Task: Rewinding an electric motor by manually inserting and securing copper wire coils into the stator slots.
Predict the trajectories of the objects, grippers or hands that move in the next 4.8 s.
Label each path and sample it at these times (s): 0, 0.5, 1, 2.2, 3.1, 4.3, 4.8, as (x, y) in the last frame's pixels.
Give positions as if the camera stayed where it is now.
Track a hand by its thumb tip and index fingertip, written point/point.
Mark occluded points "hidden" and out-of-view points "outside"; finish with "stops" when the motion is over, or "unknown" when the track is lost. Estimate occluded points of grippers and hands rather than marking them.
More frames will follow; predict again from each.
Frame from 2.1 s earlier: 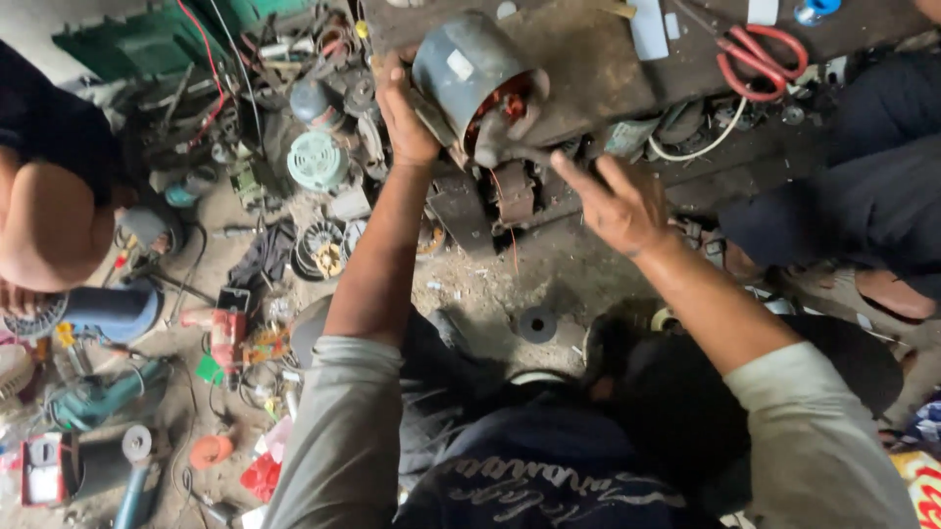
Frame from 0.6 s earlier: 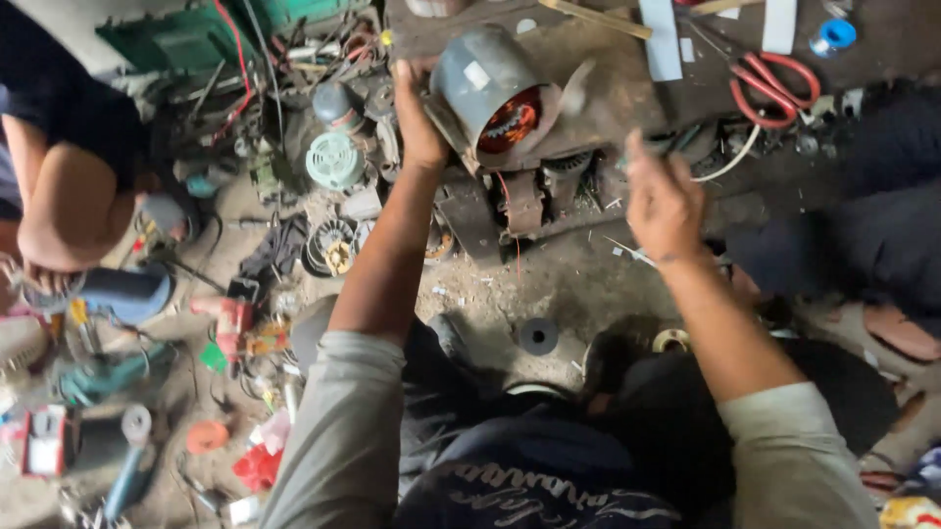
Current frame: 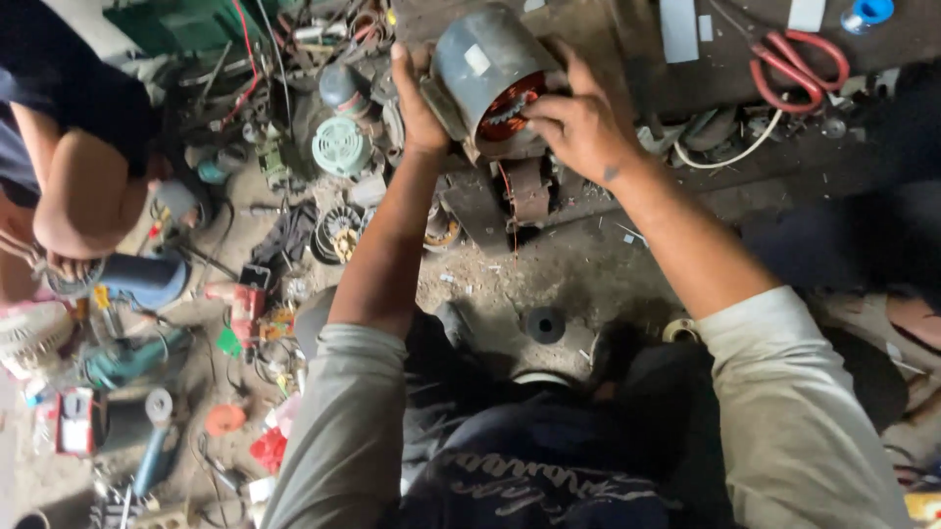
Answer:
grey motor stator housing with copper coils: (493, 81) (490, 84) (488, 79) (506, 64) stops
small hammer: (642, 38) outside stops
wooden coil winding jig with cream formers: hidden hidden hidden hidden (391, 91) (319, 164) (368, 172)
steel wrench: hidden hidden hidden hidden hidden outside (530, 139)
left hand: (391, 58)/(454, 36) (385, 62)/(442, 46) (421, 74)/(417, 50) (293, 150)/(301, 151) (510, 216)/(510, 219) (339, 211)/(373, 177) (320, 203)/(403, 170)
right hand: (534, 129)/(526, 119) (518, 141)/(526, 119) (537, 132)/(531, 110) (654, 368)/(665, 361) (687, 90)/(671, 87) outside (567, 130)/(559, 137)

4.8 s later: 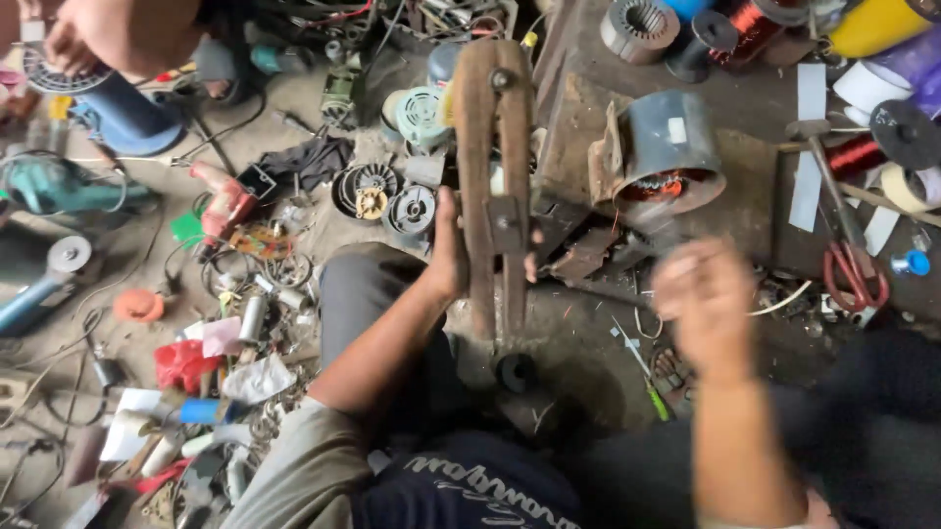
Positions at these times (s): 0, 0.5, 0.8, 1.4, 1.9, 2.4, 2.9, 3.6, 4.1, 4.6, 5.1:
wooden coil winding jig with cream formers: (496, 184) (511, 299) (558, 315) (541, 345) (532, 344) (524, 346) (530, 348) (511, 310) (506, 299) (526, 270) (465, 238)
steel wrench: (647, 240) (542, 346) (560, 344) hidden hidden hidden hidden (533, 347) (530, 356) (507, 373) (572, 326)
left hand: (435, 185)/(524, 200) (454, 303)/(527, 341) (555, 379)/(509, 279) (521, 414)/(496, 295) (505, 408)/(478, 294) (506, 411)/(473, 290) (504, 411)/(476, 294) (482, 376)/(470, 286) (437, 317)/(509, 338) (491, 346)/(498, 308) (458, 351)/(445, 283)
right hand: (688, 253)/(675, 254) (563, 361)/(554, 357) (556, 359)/(554, 351) (530, 353)/(514, 345) (556, 385)/(543, 380) (568, 410)/(557, 409) (520, 353)/(510, 358) (534, 338)/(527, 334) (527, 364)/(516, 363) (489, 408)/(498, 378) (590, 364)/(581, 327)

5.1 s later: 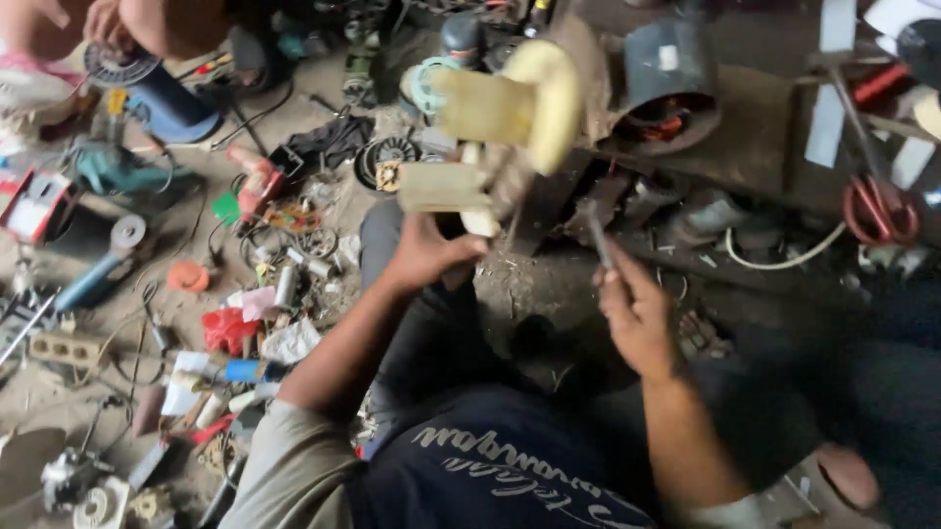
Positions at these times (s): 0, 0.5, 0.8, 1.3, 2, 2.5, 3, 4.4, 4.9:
wooden coil winding jig with cream formers: (493, 147) (380, 154) (425, 170) (545, 315) (575, 263) (564, 255) (548, 247) (492, 215) (400, 211)
steel wrench: (603, 247) (885, 99) stops
left hand: (487, 259)/(474, 196) (417, 236)/(407, 205) (359, 173)/(436, 141) (579, 303)/(563, 289) (600, 238)/(578, 231) (591, 238)/(572, 234) (569, 248)/(559, 235) (497, 203)/(504, 214) (384, 224)/(396, 225)
right hand: (621, 277)/(612, 242) (621, 153)/(627, 146) (606, 227)/(600, 226) (662, 330)/(657, 324) (547, 352)/(531, 340) (548, 336)/(543, 322) (544, 362)/(533, 354) (497, 329)/(494, 328) (531, 226)/(522, 208)

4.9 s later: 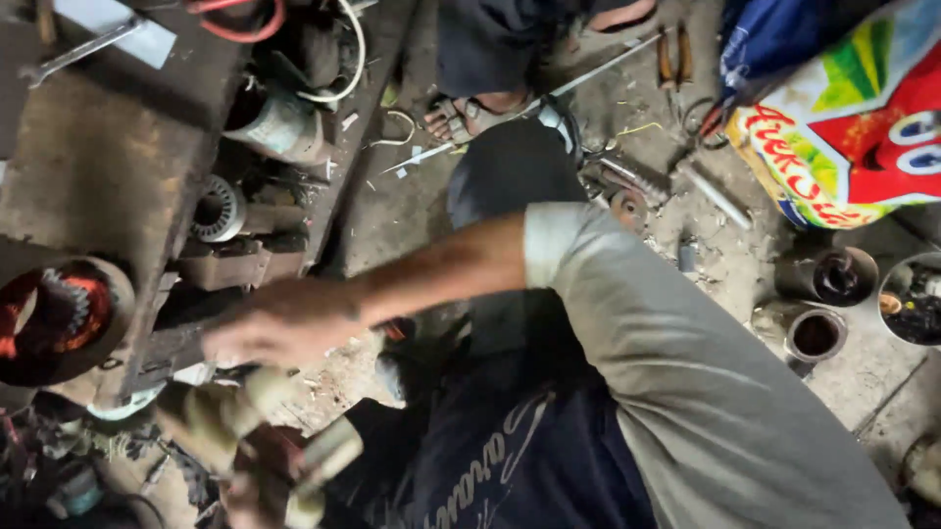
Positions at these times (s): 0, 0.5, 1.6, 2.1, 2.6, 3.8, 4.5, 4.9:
wooden coil winding jig with cream formers: (262, 448) hidden (253, 418) (271, 441) (231, 430) (285, 432) (290, 429) (285, 415)
copper wire coil: hidden hidden (256, 386) (299, 409) (240, 394) (319, 391) (332, 383) (318, 372)
right hand: (269, 379)/(245, 388) (366, 409)/(358, 410) (358, 447)/(352, 445) (318, 328)/(304, 345) (367, 410)/(383, 419) (327, 326)/(305, 325) (340, 314)/(331, 309) (362, 369)/(350, 355)

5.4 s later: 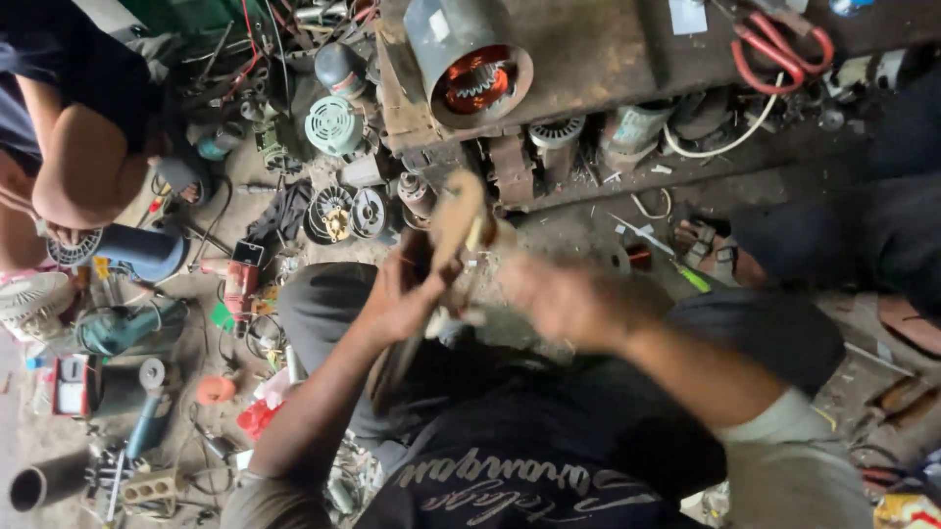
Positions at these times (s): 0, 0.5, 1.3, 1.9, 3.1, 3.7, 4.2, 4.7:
wooden coil winding jig with cream formers: (438, 279) (436, 266) (415, 268) (454, 304) (439, 265) (439, 266) (454, 285) (434, 277)
copper wire coil: (478, 272) (467, 254) (443, 251) (488, 300) (473, 246) (487, 243) (501, 272) (482, 252)
left hand: (454, 260)/(445, 248) (433, 248)/(442, 245) (408, 237)/(450, 240) (460, 284)/(462, 272) (453, 243)/(446, 230) (447, 263)/(443, 256) (451, 290)/(437, 239) (450, 254)/(443, 229)
right hand: (509, 295)/(495, 291) (511, 286)/(508, 283) (520, 297)/(490, 298) (535, 229)/(524, 231) (513, 263)/(500, 269) (517, 340)/(510, 338) (561, 237)/(546, 238) (536, 201)/(514, 191)

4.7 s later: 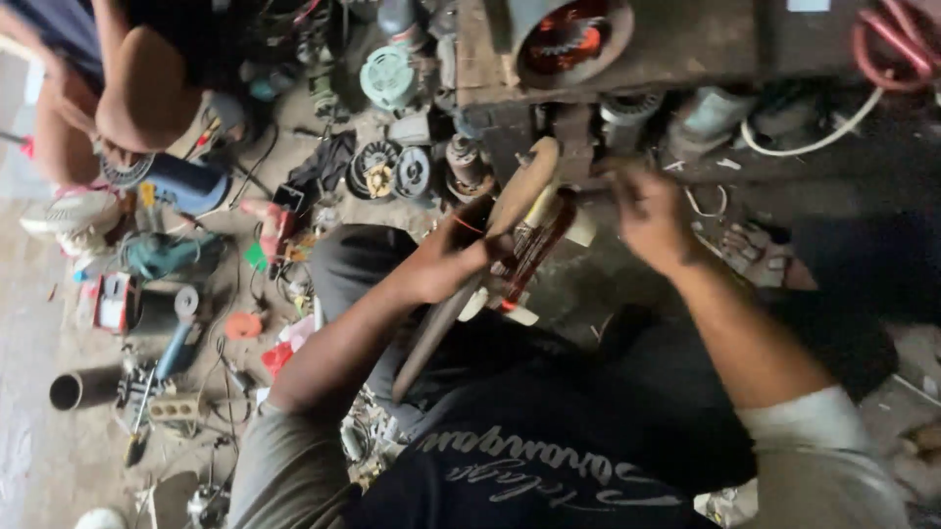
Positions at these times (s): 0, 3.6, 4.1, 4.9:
copper wire coil: (535, 253) (530, 272) (525, 258) (544, 269)
right hand: (604, 219)/(585, 203) (595, 231)/(589, 237) (541, 335)/(524, 316) (597, 285)/(590, 287)

